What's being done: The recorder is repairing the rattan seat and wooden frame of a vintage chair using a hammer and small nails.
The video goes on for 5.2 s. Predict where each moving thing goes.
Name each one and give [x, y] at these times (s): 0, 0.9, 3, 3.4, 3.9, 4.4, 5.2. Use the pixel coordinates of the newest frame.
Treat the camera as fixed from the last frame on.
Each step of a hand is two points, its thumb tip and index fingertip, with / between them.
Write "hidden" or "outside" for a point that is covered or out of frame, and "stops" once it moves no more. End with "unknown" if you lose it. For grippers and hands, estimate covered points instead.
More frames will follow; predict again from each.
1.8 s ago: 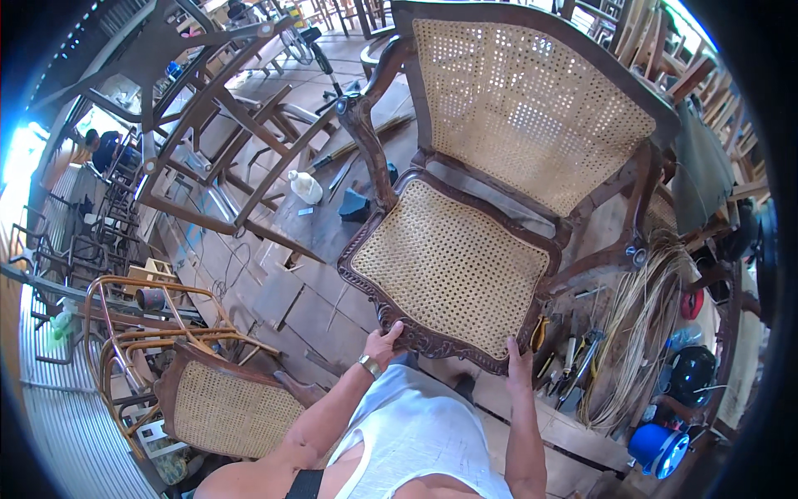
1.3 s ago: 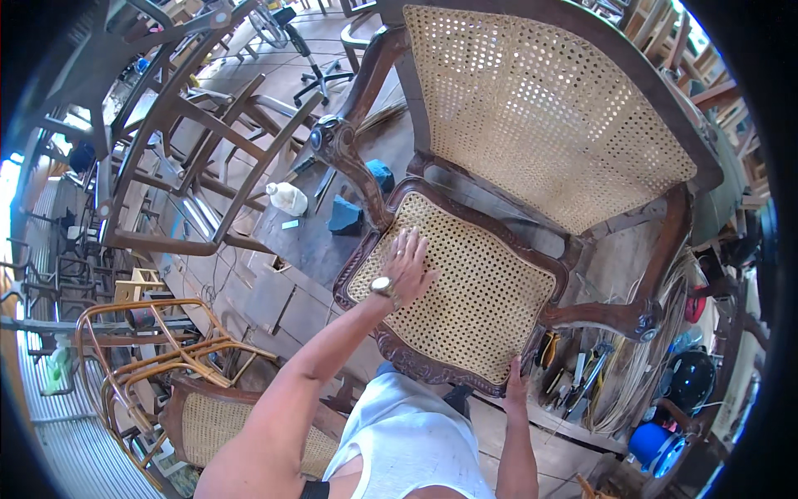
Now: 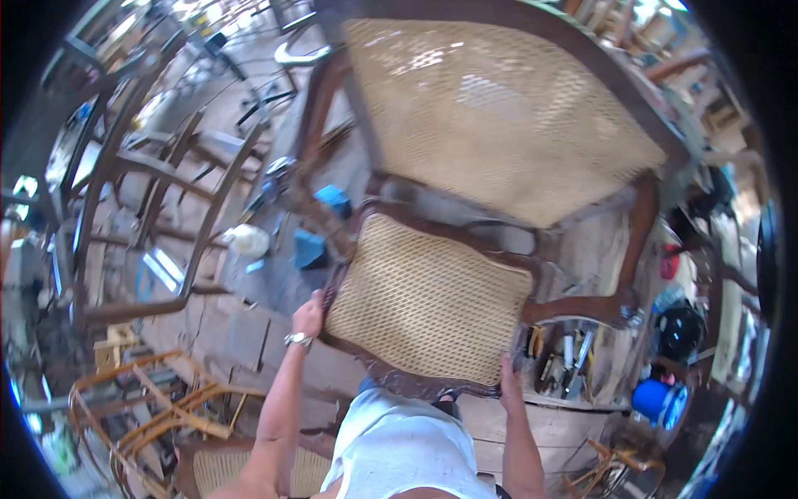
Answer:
dark wooden armchair with woven rattan seat and back: [461, 215] [466, 204] outside hidden [715, 258] [668, 148] [581, 91]
left hand: [320, 291]/[318, 307] [327, 326]/[335, 345] [127, 434]/[190, 442] unknown
right hand: [507, 356]/[501, 357] [527, 361]/[523, 367] [698, 467]/[708, 419] unknown

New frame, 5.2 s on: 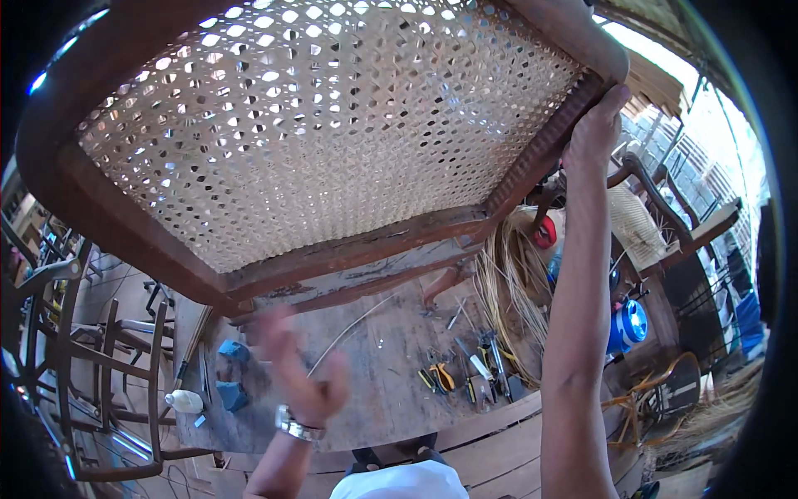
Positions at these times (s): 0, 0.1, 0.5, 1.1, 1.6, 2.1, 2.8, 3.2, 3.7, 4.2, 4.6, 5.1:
dark wooden armchair with woven rattan seat and back: [343, 187] [337, 192] [347, 189] [375, 174] [369, 171] [352, 175] [342, 181] [324, 202] [308, 216] [345, 203] stops
left hand: [333, 350]/[295, 319] [396, 354]/[375, 320] [422, 295]/[401, 271] [500, 315]/[479, 294] [500, 305]/[495, 289] [457, 236]/[462, 222] [454, 234]/[454, 223] [467, 223]/[476, 204] [454, 229]/[471, 205] [378, 350]/[371, 330] [441, 379]/[437, 378] [447, 368]/[446, 366]
right hand: [624, 88]/[590, 69] [625, 88]/[590, 70] [615, 85]/[574, 73] [614, 87]/[571, 74] [613, 87]/[566, 77] [613, 82]/[573, 69] [603, 79]/[569, 77] [508, 304]/[507, 305] [470, 379]/[477, 370] [465, 375]/[469, 368] [479, 379]/[485, 370] [498, 385]/[503, 379]

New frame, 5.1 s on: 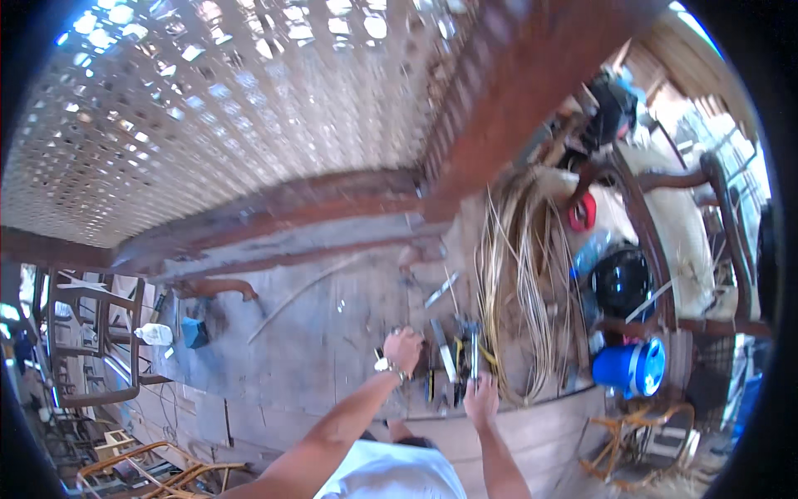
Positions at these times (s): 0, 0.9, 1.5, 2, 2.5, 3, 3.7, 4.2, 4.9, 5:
hammer with steel shaft and dark grip: [475, 357] [477, 350] [477, 364] [479, 336] [475, 261] [444, 264] [458, 258] [443, 258] [446, 276] [458, 263]
left hand: [419, 345]/[420, 342] [419, 339]/[423, 327] [363, 253]/[356, 244] [360, 237]/[365, 212] [365, 243]/[370, 214] [369, 241]/[370, 222] [367, 242]/[368, 218] [358, 248]/[363, 223] [358, 252]/[363, 229] [354, 253]/[357, 243]
right hand: [470, 382]/[478, 377] [472, 368]/[481, 366] [479, 381]/[485, 377] [491, 382]/[515, 351] [498, 351]/[517, 304] [485, 338]/[500, 296] [481, 345]/[495, 304] [479, 343]/[495, 299] [474, 344]/[484, 305] [482, 345]/[496, 305]

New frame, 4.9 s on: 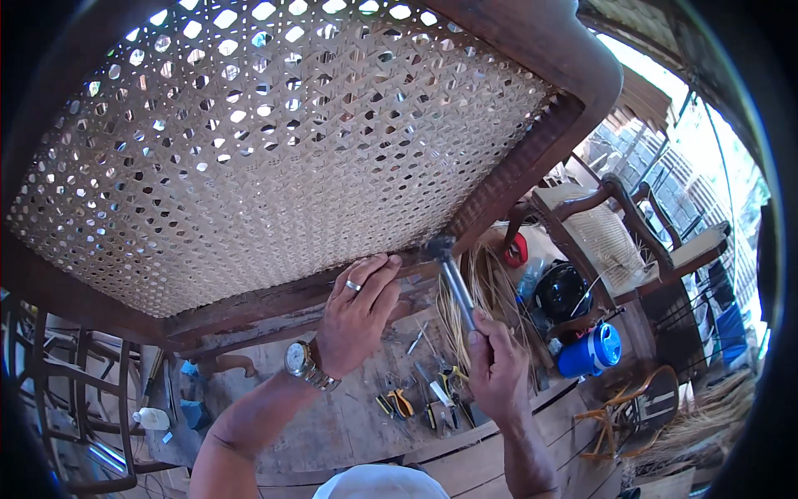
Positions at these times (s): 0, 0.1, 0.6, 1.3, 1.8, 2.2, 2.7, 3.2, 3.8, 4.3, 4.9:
hammer with steel shaft and dark grip: [460, 294] [465, 286] [446, 294] [426, 298] [429, 293] [432, 321] [442, 405] [449, 400] [453, 401] [443, 401] [427, 408]
left hand: [390, 303]/[392, 287] [384, 304]/[387, 297] [358, 331]/[359, 325] [347, 313]/[346, 305] [347, 313]/[347, 299] [349, 340]/[350, 332] [338, 466]/[335, 465] [375, 372]/[378, 367] [445, 296]/[417, 249] [367, 326]/[365, 324] [300, 350]/[301, 346]
right hand: [475, 337]/[475, 312] [480, 334]/[481, 310] [465, 342]/[465, 320] [438, 342]/[442, 314] [441, 345]/[443, 312] [443, 359]/[448, 332] [455, 430]/[457, 431] [454, 417]/[457, 416] [458, 423]/[458, 417] [451, 420]/[451, 413] [436, 424]/[439, 421]

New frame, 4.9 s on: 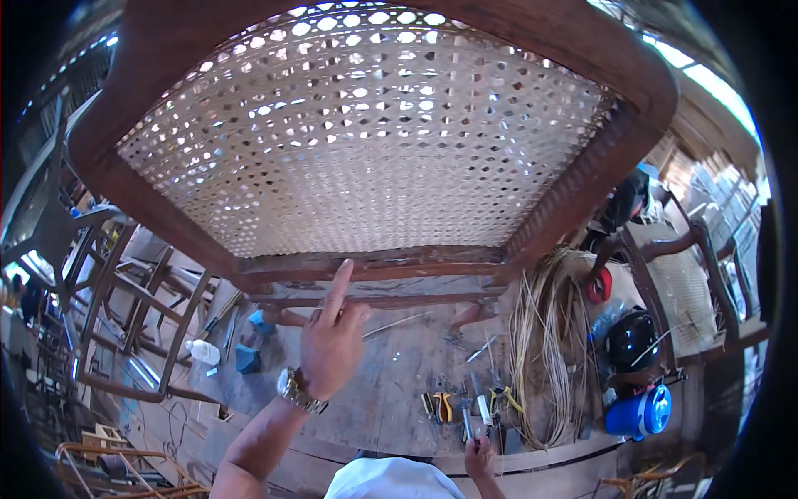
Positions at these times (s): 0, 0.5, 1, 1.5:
left hand: [360, 320]/[361, 317] [431, 286]/[443, 272] [441, 273]/[444, 265] [448, 259]/[455, 250]

